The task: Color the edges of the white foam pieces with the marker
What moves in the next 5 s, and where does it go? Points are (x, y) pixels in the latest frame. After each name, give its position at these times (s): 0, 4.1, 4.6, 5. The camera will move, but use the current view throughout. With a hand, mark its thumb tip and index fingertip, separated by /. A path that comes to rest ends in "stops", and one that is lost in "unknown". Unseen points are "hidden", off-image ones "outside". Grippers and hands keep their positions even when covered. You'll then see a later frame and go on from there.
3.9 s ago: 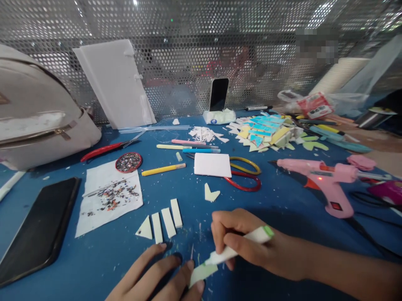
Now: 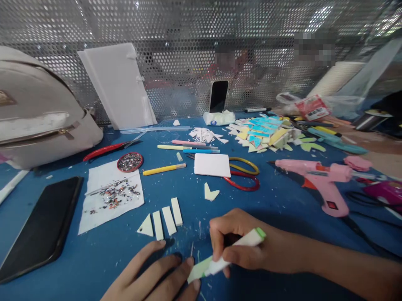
white marker with green end: (236, 251) (237, 268) (240, 272) (232, 269)
pale foam strip: (200, 270) hidden (191, 291) (191, 291)
right hand: (221, 264)/(222, 265) outside/(210, 286) outside/(218, 293) outside/(218, 296)

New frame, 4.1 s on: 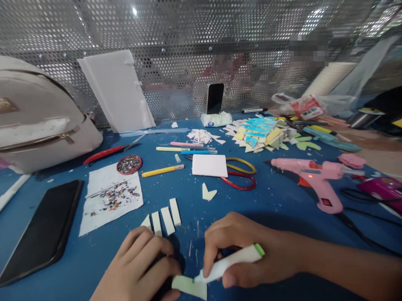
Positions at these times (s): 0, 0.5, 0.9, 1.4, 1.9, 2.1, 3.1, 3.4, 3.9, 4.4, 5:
white marker with green end: (231, 263) (234, 267) (227, 264) (232, 275) (228, 267) (233, 265) (234, 279) (227, 268) (234, 270) (228, 264) (250, 264)
pale foam strip: hidden (189, 288) (189, 288) (187, 289) (192, 294) (192, 295) (194, 298) (194, 298) (192, 293) (192, 294) (188, 245)
right hand: outside/(207, 282) (233, 296)/(215, 288) outside/(214, 291) outside/(222, 300) outside/(220, 294) (236, 294)/(227, 291) (210, 280)/(223, 296) (212, 277)/(222, 291) (213, 253)/(223, 279) (212, 260)/(220, 274) (218, 224)/(243, 268)

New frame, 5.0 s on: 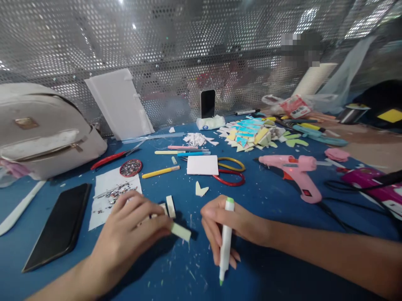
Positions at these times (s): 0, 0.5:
pale foam strip: (180, 232) (189, 210)
left hand: (168, 223)/(172, 225) (178, 201)/(186, 185)

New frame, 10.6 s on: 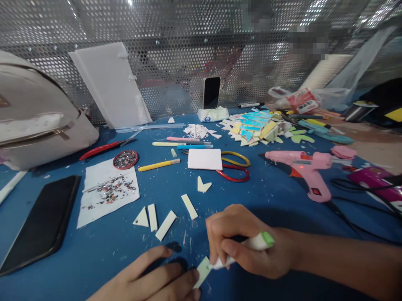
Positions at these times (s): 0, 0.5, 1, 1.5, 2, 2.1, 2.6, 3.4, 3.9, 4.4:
white marker with green end: (241, 252) (246, 271) (243, 262) (239, 246) (237, 245) (238, 248) (235, 242) (232, 238) (233, 238) (234, 241)
right hand: (223, 245)/(230, 269) (222, 270)/(223, 270) (215, 272)/(220, 271) (210, 253)/(230, 258) (209, 251)/(228, 260) (208, 250)/(229, 261) (206, 242)/(226, 260) (205, 234)/(221, 255) stops

